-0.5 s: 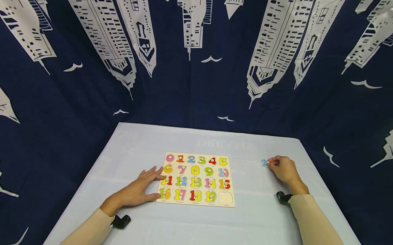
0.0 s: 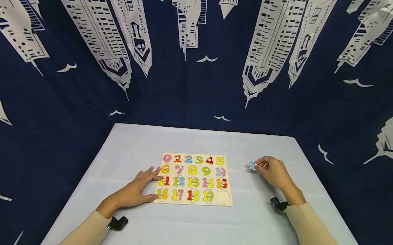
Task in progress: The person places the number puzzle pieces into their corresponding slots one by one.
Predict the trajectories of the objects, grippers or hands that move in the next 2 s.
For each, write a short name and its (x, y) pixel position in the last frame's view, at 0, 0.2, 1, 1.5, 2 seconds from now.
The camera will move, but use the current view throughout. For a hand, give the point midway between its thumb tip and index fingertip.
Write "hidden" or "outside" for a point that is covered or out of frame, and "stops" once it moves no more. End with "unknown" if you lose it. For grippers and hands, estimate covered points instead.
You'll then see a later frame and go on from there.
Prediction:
blue number 20 puzzle piece: (253, 165) (247, 171) (224, 197) stops
right hand: (259, 166) (253, 172) (231, 196) (228, 198) (229, 194)

